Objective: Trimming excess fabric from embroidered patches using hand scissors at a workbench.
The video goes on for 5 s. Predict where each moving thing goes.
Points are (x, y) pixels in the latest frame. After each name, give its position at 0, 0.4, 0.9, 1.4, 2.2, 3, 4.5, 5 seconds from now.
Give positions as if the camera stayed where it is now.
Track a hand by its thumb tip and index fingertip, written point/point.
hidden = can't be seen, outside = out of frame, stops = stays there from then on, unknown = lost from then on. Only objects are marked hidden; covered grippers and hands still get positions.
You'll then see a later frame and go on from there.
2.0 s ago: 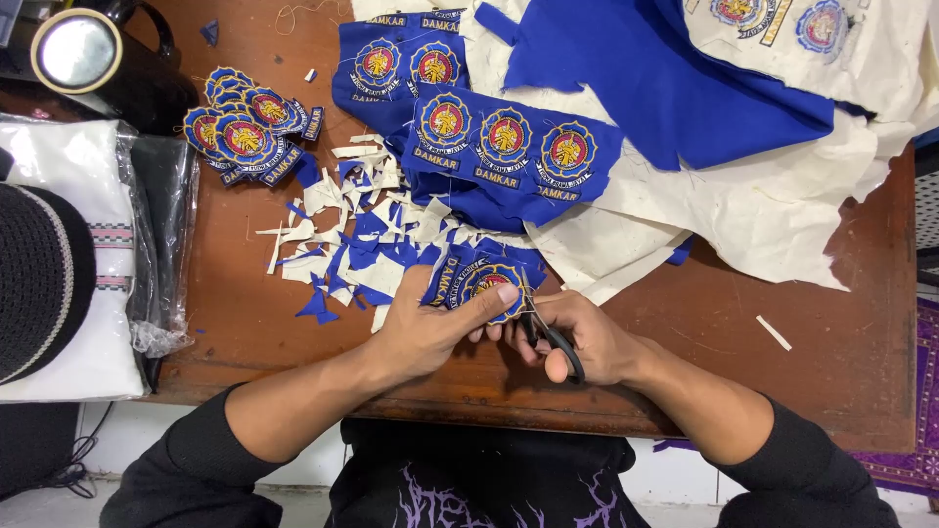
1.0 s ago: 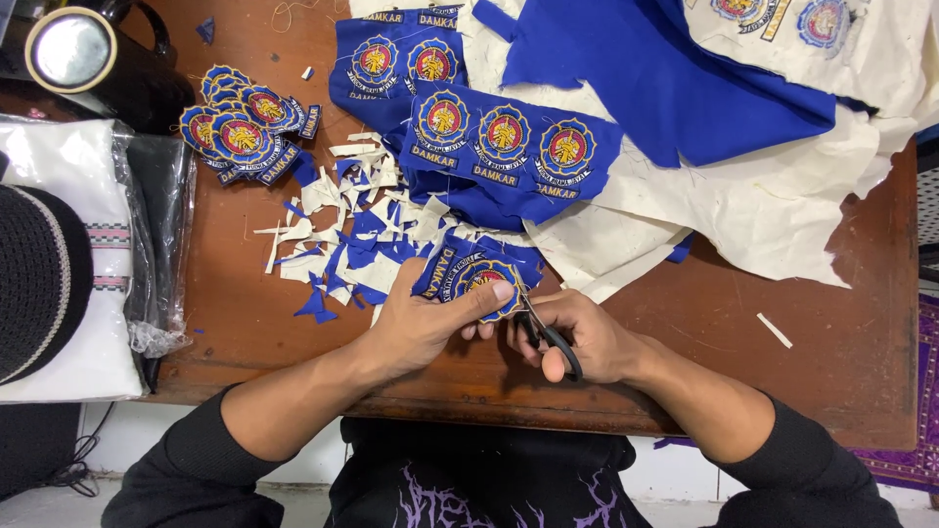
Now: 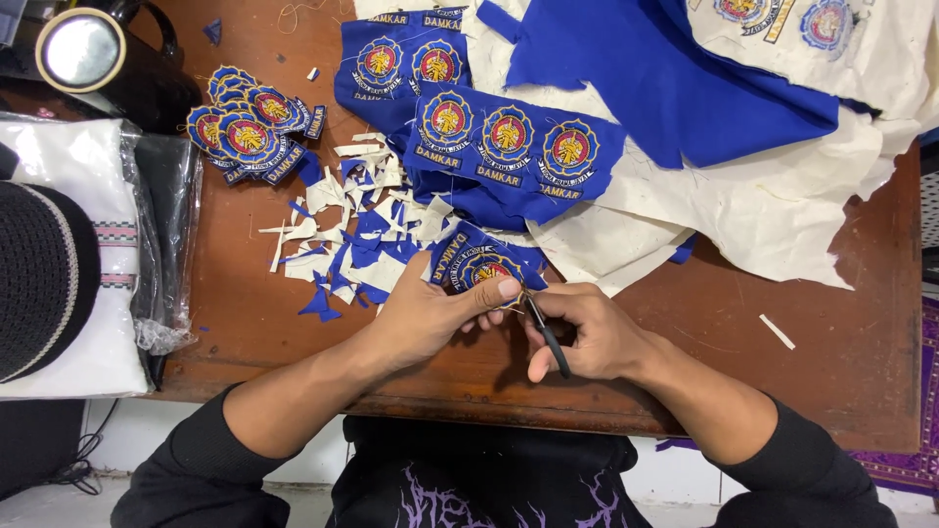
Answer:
right hand: (525, 380)/(542, 348) (531, 370)/(540, 347) (536, 370)/(541, 346) (534, 372)/(545, 344) (537, 365)/(544, 351) (549, 384)/(515, 358) (540, 376)/(524, 355) (541, 368)/(524, 352)

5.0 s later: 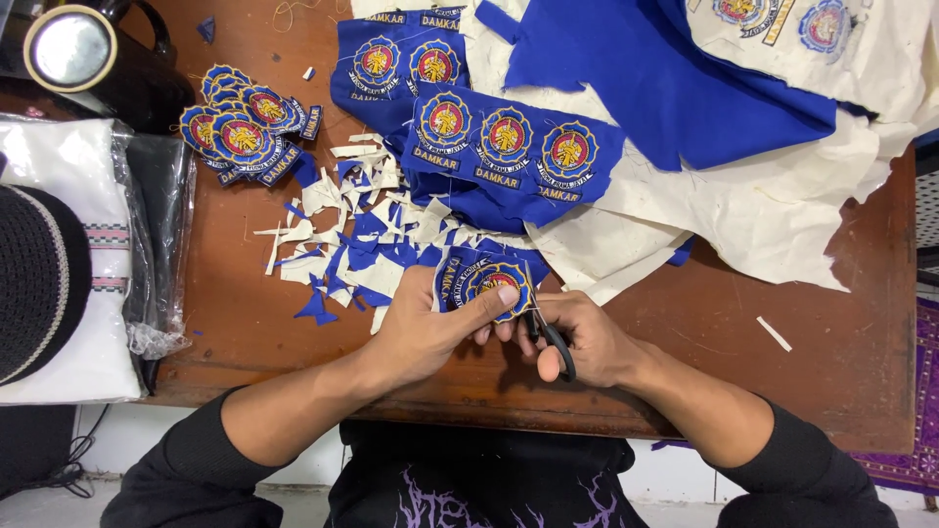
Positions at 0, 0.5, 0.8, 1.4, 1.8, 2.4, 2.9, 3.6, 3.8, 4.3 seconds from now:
blue embroidered DAMKAR patch: (490, 285) (488, 283) (487, 283) (487, 283) (487, 282) (487, 284) (491, 285) (485, 277) (482, 270) (478, 267)
left hand: (520, 287)/(507, 323) (522, 286)/(507, 328) (521, 282)/(505, 328) (521, 282)/(506, 325) (521, 284)/(506, 327) (519, 285)/(504, 328) (520, 291)/(506, 331) (514, 284)/(503, 315) (504, 277)/(495, 301) (494, 277)/(488, 301)

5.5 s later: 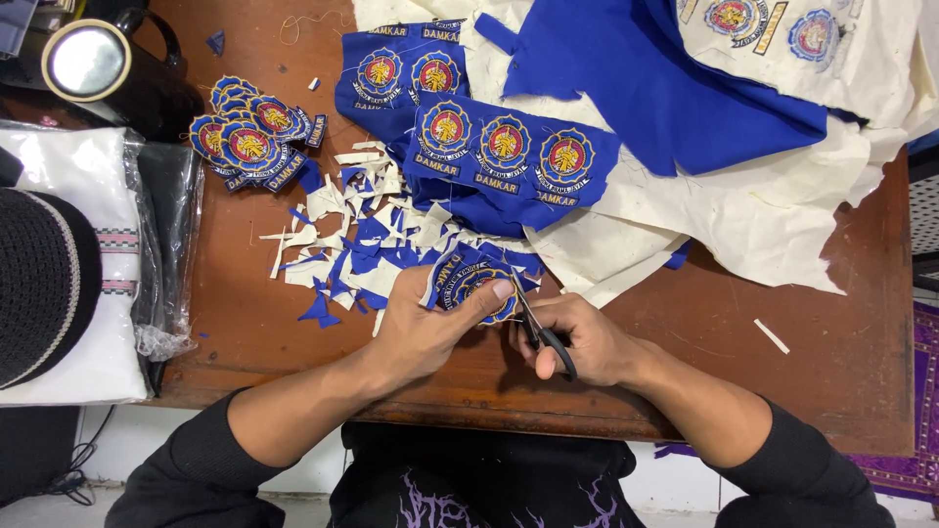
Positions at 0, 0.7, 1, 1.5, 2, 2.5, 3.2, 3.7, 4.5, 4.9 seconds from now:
left hand: (502, 287)/(498, 304) (508, 280)/(499, 289) (507, 275)/(493, 288) (512, 286)/(506, 278) (506, 286)/(502, 276) (503, 288)/(497, 286) (504, 287)/(495, 288) (507, 284)/(498, 290) (508, 285)/(500, 295) (498, 275)/(490, 286)

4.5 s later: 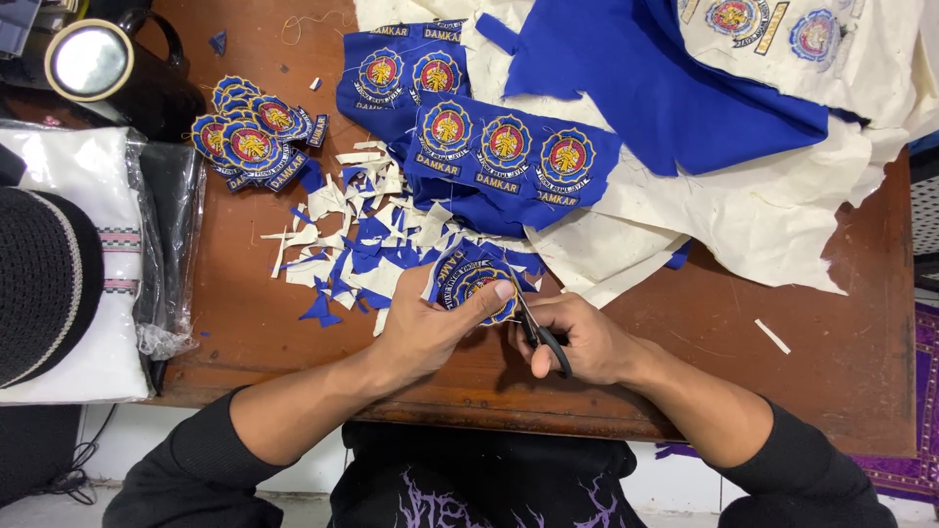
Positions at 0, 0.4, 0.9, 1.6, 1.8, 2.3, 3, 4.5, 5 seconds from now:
left hand: (509, 284)/(500, 295) (498, 274)/(490, 285) (509, 291)/(508, 296) (508, 289)/(502, 300) (507, 289)/(502, 300) (504, 289)/(498, 302) (502, 286)/(499, 291) (499, 276)/(497, 252) (509, 280)/(510, 279)
right hand: (527, 369)/(528, 360) (528, 366)/(528, 359) (551, 385)/(520, 368) (537, 384)/(521, 365) (536, 381)/(523, 363) (534, 375)/(521, 360) (532, 368)/(525, 359) (522, 359)/(528, 356) (523, 359)/(528, 356)

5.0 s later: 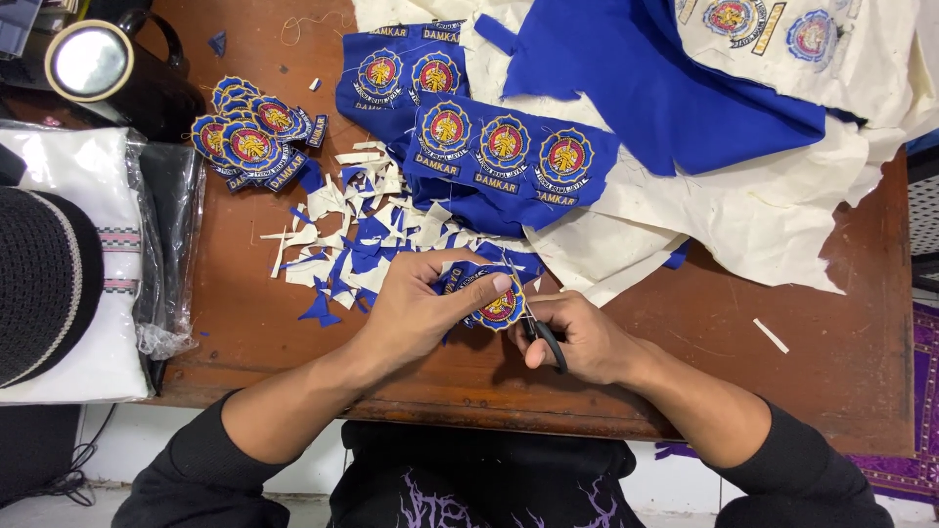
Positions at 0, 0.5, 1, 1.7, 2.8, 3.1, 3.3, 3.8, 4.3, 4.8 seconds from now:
blue embroidered DAMKAR patch: (486, 293) (488, 302) (488, 303) (490, 300) (490, 298) (491, 295) (496, 276) (476, 256) (474, 253) (469, 250)
left hand: (508, 279)/(509, 278) (505, 289)/(508, 288) (508, 290)/(511, 289) (509, 284)/(515, 285) (505, 282)/(510, 284) (506, 280)/(511, 282) (512, 282)/(504, 272) (484, 255)/(478, 243) (498, 257)/(492, 255) (486, 258)/(477, 262)
right hand: (522, 357)/(527, 355) (528, 370)/(527, 362) (528, 371)/(527, 360) (527, 367)/(525, 358) (519, 360)/(526, 354) (518, 356)/(526, 352) (518, 337)/(528, 340) (512, 343)/(525, 343) (513, 336)/(530, 347) (520, 362)/(519, 354)

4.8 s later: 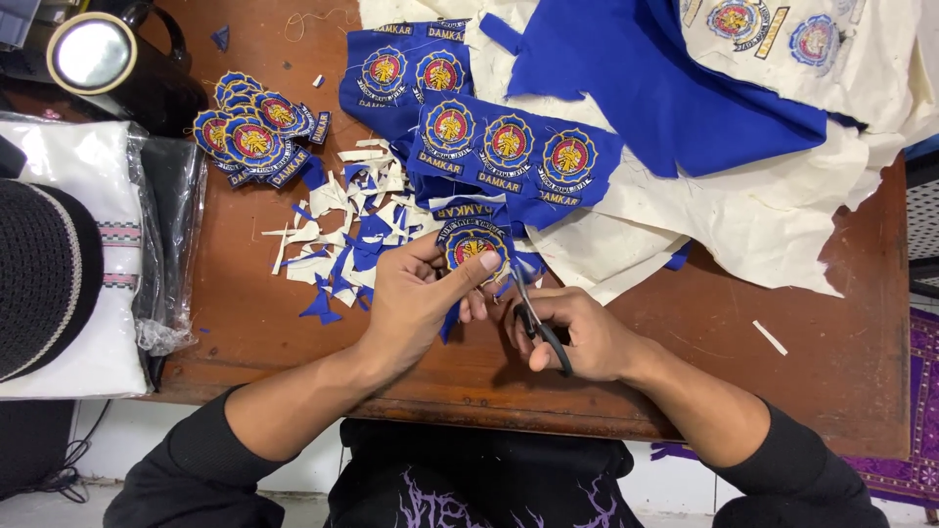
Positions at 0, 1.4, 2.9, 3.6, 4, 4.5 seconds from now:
blue embroidered DAMKAR patch: (474, 249) (484, 252) (484, 269) stops
left hand: (491, 257)/(481, 262) (505, 269)/(493, 295) (509, 284)/(500, 310) stops
right hand: (524, 361)/(522, 354) (529, 356)/(539, 358) (540, 368)/(532, 369) stops

